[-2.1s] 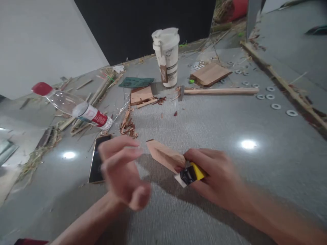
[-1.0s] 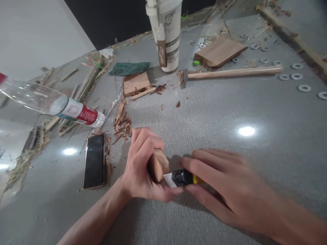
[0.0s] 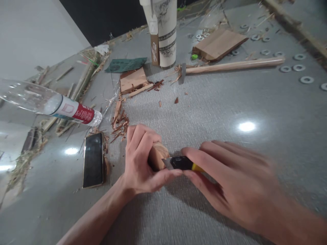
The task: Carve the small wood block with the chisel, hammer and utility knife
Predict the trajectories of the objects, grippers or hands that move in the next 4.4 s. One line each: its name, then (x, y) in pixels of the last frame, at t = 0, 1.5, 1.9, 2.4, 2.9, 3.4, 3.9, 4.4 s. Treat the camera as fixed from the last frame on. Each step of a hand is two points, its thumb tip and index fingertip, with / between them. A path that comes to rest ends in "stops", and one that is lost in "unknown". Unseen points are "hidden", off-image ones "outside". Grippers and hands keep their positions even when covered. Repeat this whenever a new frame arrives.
small wood block with rounded corner: (158, 156) (158, 159) (155, 158) (157, 160) (158, 162) (154, 163) (157, 166) (157, 182)
yellow utility knife: (194, 166) (194, 167) (194, 168) (193, 171) (193, 172) (194, 172) (191, 179) (198, 173)
left hand: (189, 174)/(162, 149) (185, 170)/(163, 153) (192, 179)/(158, 150) (192, 184)/(162, 151) (187, 179)/(163, 154) (193, 186)/(158, 153) (188, 189)/(164, 156) (182, 186)/(163, 169)
right hand: (185, 169)/(185, 162) (185, 168)/(184, 161) (185, 170)/(182, 161) (186, 173)/(182, 165) (183, 174)/(181, 164) (185, 173)/(182, 164) (182, 183)/(178, 171) (187, 175)/(184, 164)

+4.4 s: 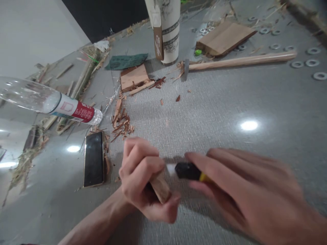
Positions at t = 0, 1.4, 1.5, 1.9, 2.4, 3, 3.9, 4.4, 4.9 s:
small wood block with rounded corner: (159, 185) (157, 175) (153, 172) (146, 170) (151, 172) (146, 172) (149, 177) (151, 175) (152, 175)
yellow utility knife: (202, 176) (202, 170) (207, 161) (209, 173) (186, 161) (192, 169) (187, 172) (185, 174) (184, 176)
left hand: (185, 190)/(165, 171) (186, 178)/(163, 166) (181, 177)/(159, 165) (162, 167)/(154, 157) (165, 176)/(155, 164) (172, 183)/(156, 161) (178, 198)/(158, 164) (179, 191)/(160, 163) (180, 186)/(161, 166)
right hand: (190, 178)/(187, 166) (192, 173)/(189, 164) (194, 167)/(192, 159) (193, 179)/(187, 167) (175, 169)/(172, 159) (180, 175)/(177, 166) (179, 181)/(173, 170) (178, 181)/(174, 168) (179, 189)/(172, 167)

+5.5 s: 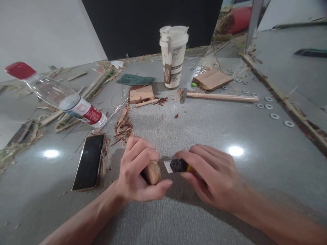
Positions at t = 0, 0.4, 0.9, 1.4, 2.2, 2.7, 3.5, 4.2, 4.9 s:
small wood block with rounded corner: (152, 171) (155, 175) (154, 174) (155, 172) (155, 173) (153, 173) (148, 179) (145, 188) (148, 197)
yellow utility knife: (189, 167) (182, 181) (181, 182) (182, 178) (183, 179) (188, 161) (188, 162) (185, 174) (183, 177)
left hand: (175, 180)/(158, 167) (184, 197)/(162, 168) (183, 194)/(162, 167) (178, 183)/(162, 167) (181, 186)/(162, 166) (170, 171)/(157, 165) (148, 160)/(152, 170) (148, 138)/(150, 164) (157, 144)/(153, 171)
right hand: (180, 172)/(177, 164) (175, 190)/(170, 175) (175, 188)/(171, 174) (177, 183)/(172, 173) (177, 183)/(172, 173) (182, 164)/(180, 158) (182, 164)/(178, 161) (177, 179)/(175, 173) (173, 184)/(177, 178)

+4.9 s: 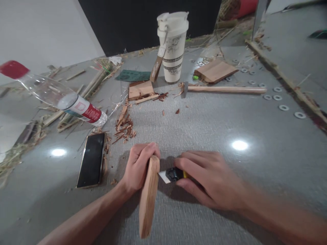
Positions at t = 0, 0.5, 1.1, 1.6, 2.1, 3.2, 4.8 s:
small wood block with rounded corner: (149, 195) (150, 196) (156, 204) (160, 171) (135, 174) (131, 163) (136, 167)
yellow utility knife: (184, 174) (184, 173) (185, 184) (193, 163) (185, 163) (192, 131) (207, 133)
wooden-handled chisel: (147, 99) (147, 99) (147, 99) (147, 99) (147, 99) (147, 99) (199, 148)
left hand: (157, 141)/(154, 169) (158, 141)/(156, 169) (168, 150)/(166, 170) (159, 186)/(167, 152) (132, 173)/(145, 158) (128, 165)/(124, 175) (140, 157)/(132, 159)
right hand: (175, 182)/(178, 175) (175, 180)/(177, 173) (171, 187)/(168, 177) (183, 160)/(174, 157) (177, 165)/(172, 155) (184, 118)/(185, 116) (180, 146)/(177, 157)

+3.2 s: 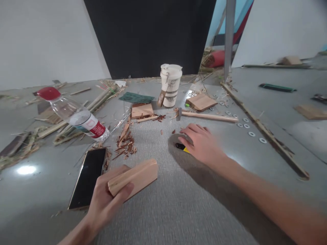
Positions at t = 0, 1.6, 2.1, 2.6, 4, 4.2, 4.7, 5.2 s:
small wood block with rounded corner: (134, 179) (139, 182) (144, 181) (144, 180) (145, 183) (145, 185) (142, 177) (142, 176)
yellow utility knife: (187, 150) (199, 152) stops
wooden-handled chisel: (148, 119) (194, 165) (197, 161) (197, 160) (198, 178) (207, 174) (192, 177) (194, 165)
left hand: (132, 180)/(127, 192) (144, 172)/(134, 175) (151, 182)/(143, 192) (149, 181)/(142, 189) (146, 182)/(153, 180) (146, 183)/(151, 180) (144, 176)/(147, 175) unknown
right hand: (180, 138)/(180, 137) (179, 162)/(176, 173) (187, 154)/(185, 167) (190, 151)/(185, 167) (184, 173)/(178, 182) (186, 167)/(182, 180) (175, 176)/(172, 184) (183, 159)/(179, 175)

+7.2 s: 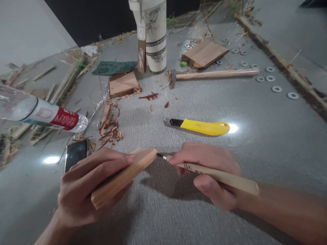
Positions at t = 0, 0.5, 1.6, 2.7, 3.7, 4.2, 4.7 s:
wooden-handled chisel: (207, 173) (207, 161) (184, 141) (184, 140) (185, 140) (184, 143) (183, 143)
left hand: (125, 176)/(131, 166) (131, 177)/(137, 174) (153, 155)/(154, 163) (167, 138)/(164, 139) (174, 144)/(164, 145) (164, 150)/(155, 152) (158, 150)/(157, 155)
right hand: (194, 186)/(170, 169) (178, 165)/(173, 165) (173, 145)/(176, 151) (175, 145)/(177, 154) (174, 148)/(178, 156) (177, 151)/(185, 152) (175, 154)/(188, 151)

